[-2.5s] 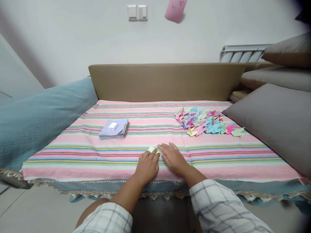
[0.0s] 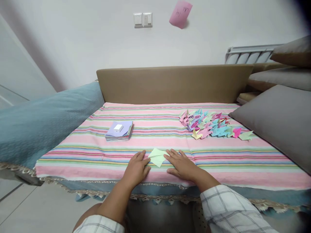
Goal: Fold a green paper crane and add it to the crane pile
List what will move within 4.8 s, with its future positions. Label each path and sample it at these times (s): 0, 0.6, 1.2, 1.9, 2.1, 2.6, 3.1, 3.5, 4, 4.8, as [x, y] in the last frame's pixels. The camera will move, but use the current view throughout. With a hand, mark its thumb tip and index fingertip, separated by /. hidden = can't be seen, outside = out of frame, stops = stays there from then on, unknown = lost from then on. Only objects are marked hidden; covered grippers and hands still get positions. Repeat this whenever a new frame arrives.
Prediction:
light green origami paper: [157, 157] [160, 155] [159, 154] [159, 156] [159, 156] [159, 160] [159, 157] [163, 152] [164, 152] [167, 155]
left hand: [148, 167]/[150, 160] [161, 172]/[163, 159] [162, 172]/[164, 158] [162, 164]/[160, 154] [164, 169]/[163, 155] [156, 170]/[158, 162] [154, 162]/[158, 162] [152, 149]/[151, 142] [170, 175]/[170, 158] [165, 160]/[168, 150]
right hand: [168, 172]/[163, 156] [173, 171]/[168, 154] [166, 167]/[161, 155] [164, 173]/[160, 156] [164, 173]/[160, 156] [165, 173]/[161, 160] [164, 169]/[162, 160] [169, 153]/[168, 149] [170, 154]/[168, 148] [171, 156]/[169, 155]

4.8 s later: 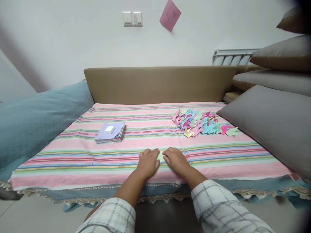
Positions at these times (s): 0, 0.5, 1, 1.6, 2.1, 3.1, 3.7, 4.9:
light green origami paper: [160, 155] [155, 156] [154, 156] [153, 157] [154, 157] [154, 159] [154, 157] [161, 156]
left hand: [158, 161]/[161, 151] [145, 158]/[149, 154] [145, 159]/[148, 149] [150, 160]/[152, 155] [152, 161]/[154, 156] [154, 158]/[156, 153] [155, 166]/[155, 151] [159, 162]/[161, 156]
right hand: [164, 157]/[163, 155] [163, 156]/[160, 155] [161, 158]/[160, 155] [160, 159]/[158, 155] [160, 160]/[157, 154] [159, 161]/[158, 157] [160, 161]/[158, 158] [164, 152]/[164, 151]

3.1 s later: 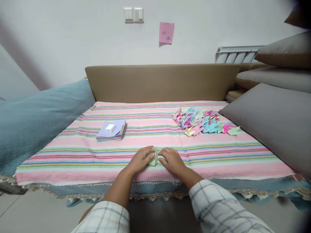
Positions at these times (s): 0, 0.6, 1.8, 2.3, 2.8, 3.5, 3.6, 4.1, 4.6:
light green origami paper: [155, 157] [155, 155] [161, 155] [162, 155] [159, 155] [156, 155] [156, 155] [155, 157] [154, 157]
left hand: [154, 156]/[156, 152] [155, 165]/[155, 149] [159, 160]/[161, 154] [159, 157]/[160, 157] [158, 159]/[157, 159] [153, 159]/[153, 161] [154, 159]/[153, 162] [150, 157]/[147, 160] [149, 157]/[145, 159]
right hand: [159, 159]/[158, 155] [160, 159]/[159, 156] [164, 151]/[164, 149] [166, 151]/[163, 149] [162, 156]/[162, 160] [159, 159]/[160, 159] stops

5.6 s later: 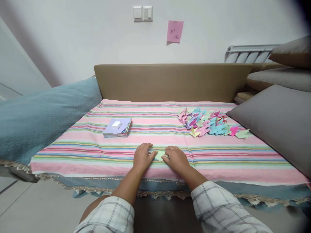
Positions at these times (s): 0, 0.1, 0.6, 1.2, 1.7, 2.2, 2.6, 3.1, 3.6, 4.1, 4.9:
left hand: [155, 151]/[153, 147] [156, 151]/[154, 148] [152, 151]/[155, 151] [160, 159]/[159, 161] [160, 164]/[161, 163] [160, 165]/[163, 160] stops
right hand: [164, 157]/[165, 157] [164, 157]/[165, 156] [163, 158]/[160, 154] [164, 157]/[163, 155] [169, 154]/[168, 155] [174, 155]/[171, 154] [175, 154]/[171, 155] [171, 152]/[172, 156] [168, 154]/[170, 145] [167, 154]/[169, 147] [170, 151]/[170, 150]

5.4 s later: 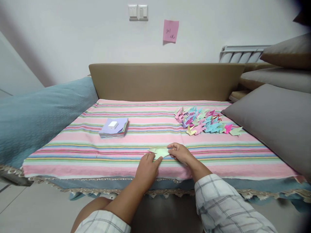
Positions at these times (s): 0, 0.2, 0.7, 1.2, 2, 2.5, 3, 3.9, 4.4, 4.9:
left hand: [156, 163]/[162, 157] [155, 164]/[162, 157] [156, 164]/[162, 157] [156, 166]/[163, 157] [156, 166]/[163, 157] [156, 166]/[163, 157] [155, 166]/[163, 157] [155, 166]/[161, 158] [152, 167]/[156, 158] [152, 149]/[152, 144]
right hand: [168, 151]/[167, 148] [166, 150]/[167, 147] [166, 154]/[167, 148] [166, 154]/[167, 147] [168, 153]/[167, 147] [171, 151]/[170, 145] [169, 153]/[170, 148] [164, 167]/[161, 160] [162, 165]/[161, 158] [159, 157]/[158, 155]

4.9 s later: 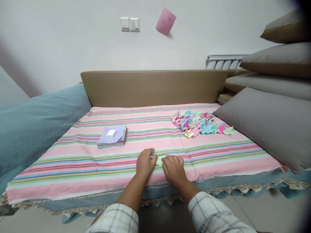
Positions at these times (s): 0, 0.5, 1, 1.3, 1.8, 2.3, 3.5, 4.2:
left hand: [155, 156]/[155, 150] [154, 158]/[156, 157] [152, 157]/[155, 152] [163, 162]/[159, 161] [161, 164]/[163, 164] [159, 165]/[163, 158] [159, 161]/[157, 164] [158, 163]/[157, 161]
right hand: [163, 163]/[162, 161] [167, 159]/[166, 155] [169, 156]/[167, 152] [168, 160]/[164, 157] [175, 158]/[171, 154] [167, 160]/[165, 163] [165, 156]/[164, 157] [165, 156]/[164, 158]

